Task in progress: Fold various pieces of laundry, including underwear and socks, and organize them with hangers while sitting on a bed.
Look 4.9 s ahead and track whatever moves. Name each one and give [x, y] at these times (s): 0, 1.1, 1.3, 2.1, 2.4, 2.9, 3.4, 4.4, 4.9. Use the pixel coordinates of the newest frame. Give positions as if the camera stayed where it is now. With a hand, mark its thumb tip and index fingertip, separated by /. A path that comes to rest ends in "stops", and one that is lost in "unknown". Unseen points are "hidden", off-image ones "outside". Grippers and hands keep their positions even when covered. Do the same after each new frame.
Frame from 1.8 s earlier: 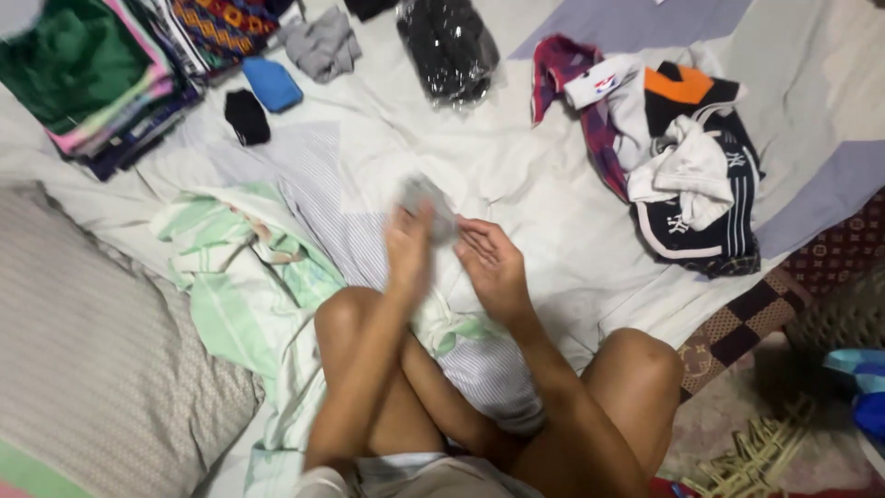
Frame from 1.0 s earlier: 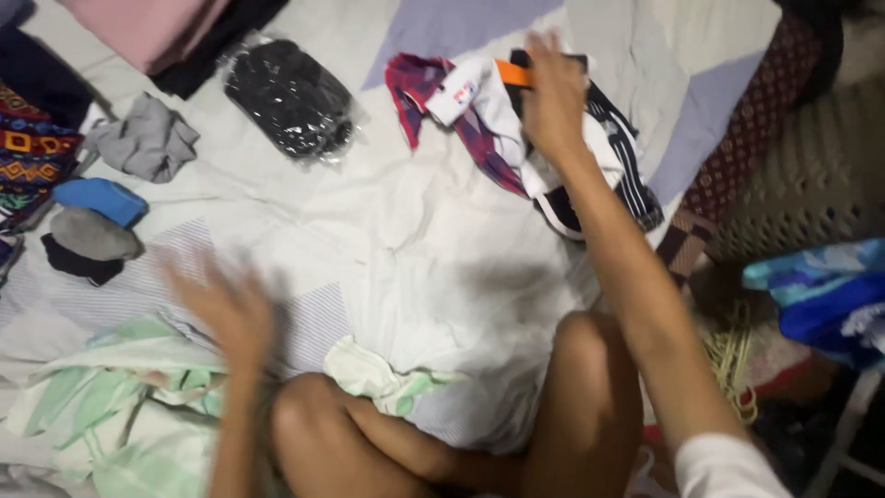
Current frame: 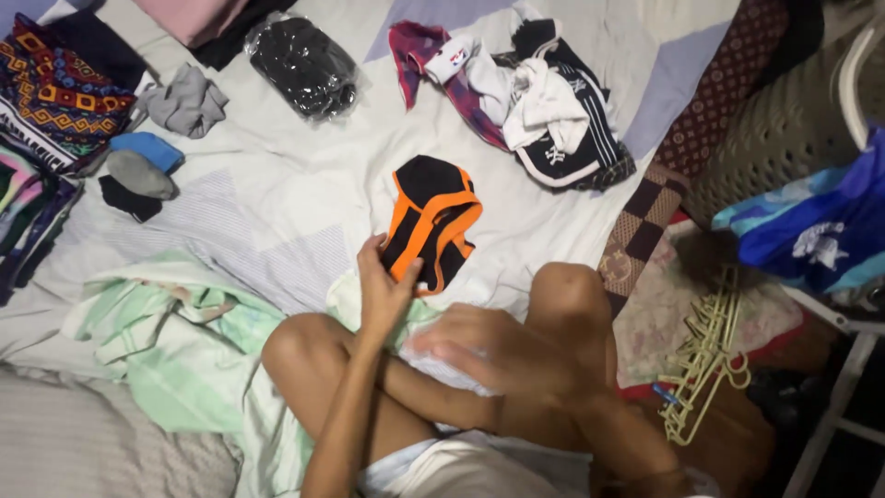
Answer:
black and orange briefs: [431, 221] [404, 205] [403, 226] [444, 251] [472, 242] [433, 238] [376, 161] [386, 210] [386, 218]
left hand: [413, 259]/[379, 234] [299, 217]/[282, 218] [322, 233]/[322, 230] [408, 271]/[405, 254] [375, 281]/[377, 279] [311, 282]/[310, 258] [264, 200]/[250, 197] [304, 282]/[302, 270] [299, 247]/[300, 244]
right hand: [439, 365]/[419, 356] [525, 219]/[514, 191] [489, 302]/[487, 275] [475, 230]/[470, 210] [565, 209]/[555, 184] [578, 193]/[574, 172] [508, 114]/[506, 104] [486, 219]/[486, 213] [470, 214]/[471, 205]

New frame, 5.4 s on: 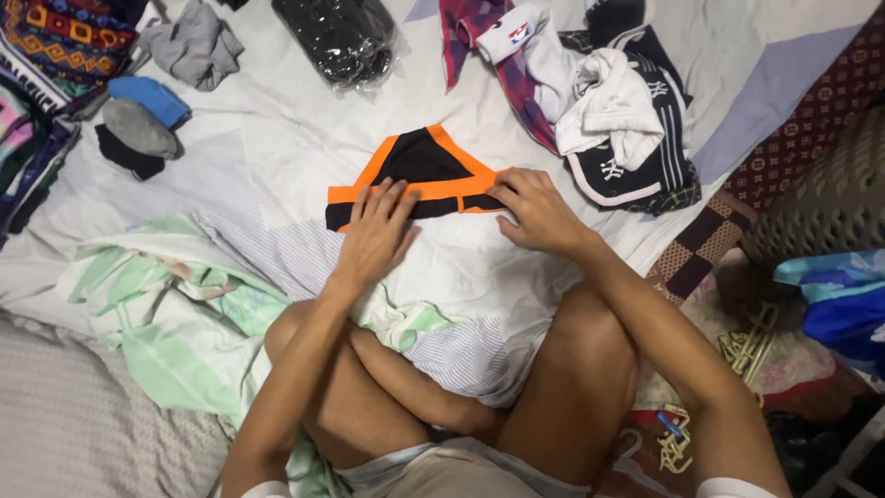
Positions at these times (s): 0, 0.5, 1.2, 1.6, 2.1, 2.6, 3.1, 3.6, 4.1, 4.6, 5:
black and orange briefs: [420, 174] [450, 190] [441, 150] [456, 204] [435, 211] [459, 199] [458, 194] [450, 204] [456, 199] [465, 200] [450, 211]
left hand: [408, 223]/[407, 194] [398, 213]/[381, 192] [380, 191]/[370, 176] [403, 241]/[395, 211] [379, 256]/[397, 224] [431, 199]/[417, 180] [425, 192]/[422, 183] [438, 200]/[433, 180] [450, 186]/[442, 157] [456, 203]/[436, 187] [443, 210]/[428, 199]
right hand: [503, 211]/[495, 192] [529, 146]/[522, 137] [531, 73]/[533, 58] [511, 116]/[515, 102] [430, 214]/[424, 173] [424, 230]/[442, 191] [444, 214]/[439, 190] [452, 193]/[442, 198] [463, 223]/[489, 182] [486, 208]/[491, 199] [463, 231]/[454, 218]

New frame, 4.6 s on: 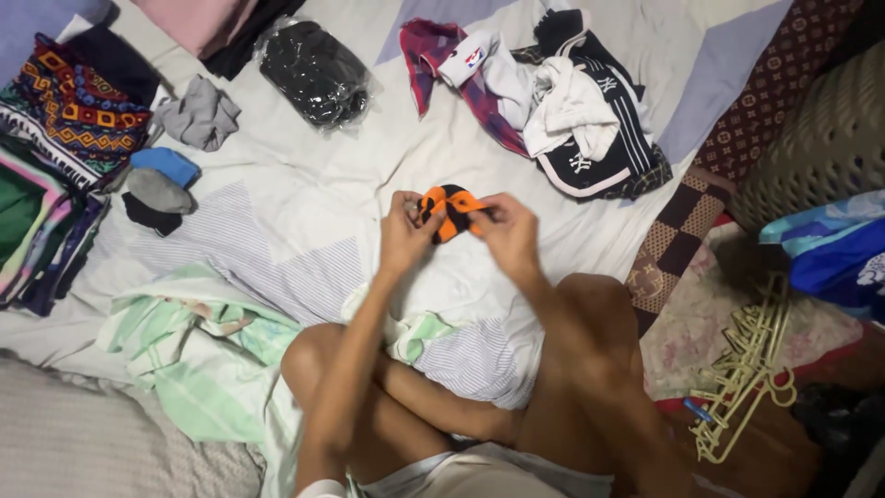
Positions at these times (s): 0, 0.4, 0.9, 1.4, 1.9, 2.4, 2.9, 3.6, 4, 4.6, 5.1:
black and orange briefs: [451, 212] [437, 224] [449, 223] [437, 229] [426, 226] [427, 227] [423, 240] [446, 273] [482, 264] [477, 264] [488, 262]
left hand: [443, 216]/[422, 203] [432, 224]/[417, 216] [426, 222]/[404, 223] [430, 229]/[405, 227] [428, 228]/[408, 225] [420, 246]/[413, 228] [414, 244]/[413, 226] [425, 267]/[434, 255] [467, 271]/[464, 262] [471, 265]/[456, 256] [472, 263]/[453, 259]
right hand: [471, 216]/[475, 207] [451, 241]/[441, 230] [490, 211]/[492, 200] [455, 223]/[456, 210] [442, 240]/[435, 220] [426, 243]/[444, 210] [420, 252]/[428, 231] [449, 276]/[441, 246] [479, 261]/[487, 245] [483, 273]/[493, 250] [509, 259]/[507, 233]

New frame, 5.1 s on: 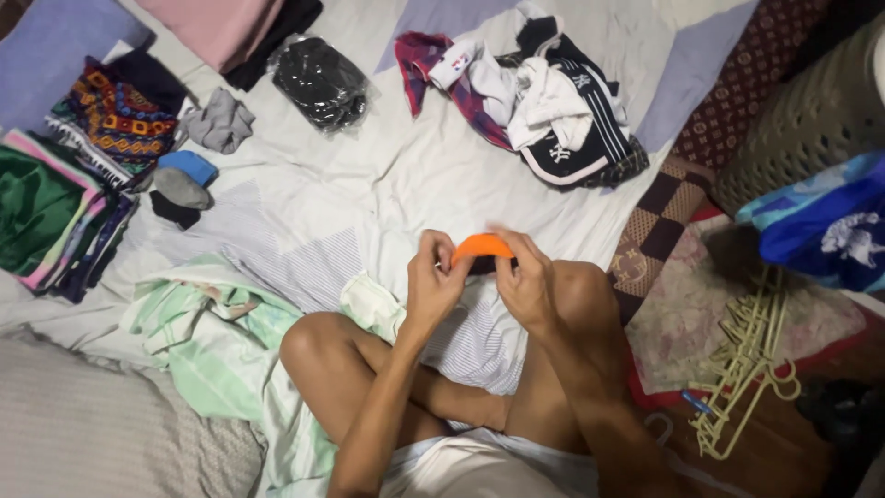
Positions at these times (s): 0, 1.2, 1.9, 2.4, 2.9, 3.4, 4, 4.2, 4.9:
black and orange briefs: [483, 252] [474, 265] [467, 271] [451, 268] [391, 267] [195, 190] [204, 158] stops
white briefs: [550, 105] [550, 105] [550, 105] [550, 105] [550, 105] [550, 105] [549, 99] [591, 78] [510, 215]
left hand: [469, 254]/[451, 250] [466, 269]/[447, 250] [457, 267]/[440, 278] [433, 268]/[419, 244] [407, 260]/[394, 252] [171, 162]/[152, 176] [367, 228]/[349, 207] [403, 255]/[401, 240] [435, 233]/[434, 214]
right hand: [503, 249]/[500, 223] [480, 266]/[480, 241] [469, 272]/[471, 263] [459, 267]/[460, 267] [433, 272]/[432, 263] [472, 284]/[468, 246] [571, 112]/[579, 92] [643, 52]/[638, 57] [589, 168]/[573, 152]

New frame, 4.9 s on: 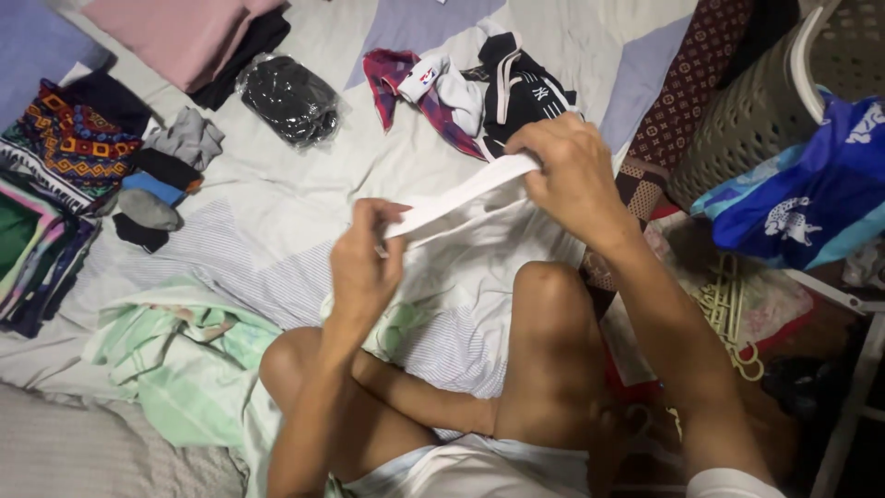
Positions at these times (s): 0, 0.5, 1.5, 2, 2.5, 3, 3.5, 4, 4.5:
white briefs: [463, 208] [447, 225] [383, 209] [389, 235] [399, 202] [400, 226] [419, 258] [376, 201] [392, 235]
left hand: [395, 231]/[393, 212] [343, 284]/[348, 220] [440, 206]/[430, 188] [433, 204]/[417, 199] [295, 178]/[297, 175] [249, 194]/[287, 183] [289, 264]/[281, 256] [293, 290]/[289, 281] [311, 276]/[310, 277]
right hand: [533, 162]/[517, 148] [552, 151]/[535, 134] [417, 280]/[419, 252] [417, 260]/[419, 256] [511, 195]/[495, 189] [520, 237]/[530, 222] [544, 209]/[532, 195] [481, 198]/[471, 191] [476, 222]/[469, 216]

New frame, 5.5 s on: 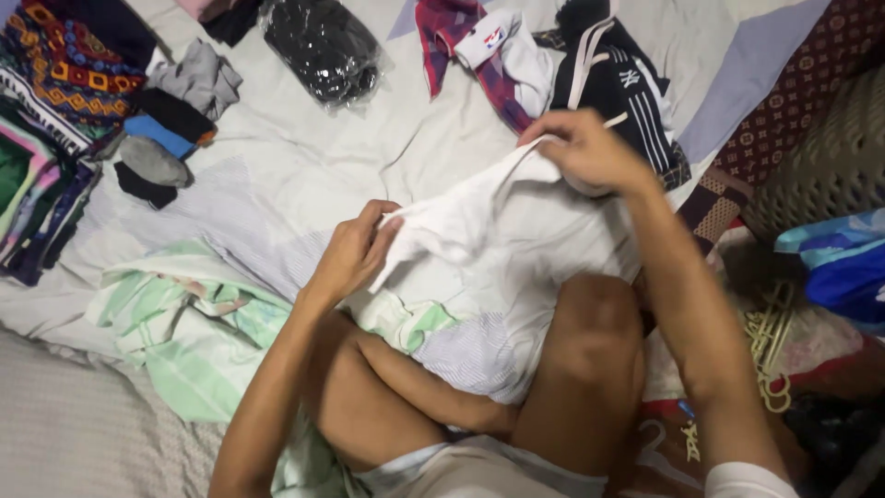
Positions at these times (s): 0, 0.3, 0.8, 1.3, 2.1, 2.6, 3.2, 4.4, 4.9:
white briefs: [454, 212] [465, 196] [432, 215] [433, 203] [446, 194] [442, 193] [449, 179] [455, 195] [454, 200]
left hand: [397, 222]/[395, 211] [410, 219]/[394, 191] [389, 241]/[367, 204] [381, 250]/[390, 224] [407, 187]/[409, 188] [408, 189]/[410, 187] [424, 179]/[417, 166] [444, 190]/[434, 175] [451, 205]/[436, 196]
right hand: [538, 148]/[523, 146] [525, 132]/[516, 126] [459, 187]/[440, 178] [443, 218]/[431, 202] [442, 225]/[434, 190] [435, 210]/[431, 184] [431, 208]/[433, 187] [475, 221]/[485, 202] [468, 223]/[462, 199]

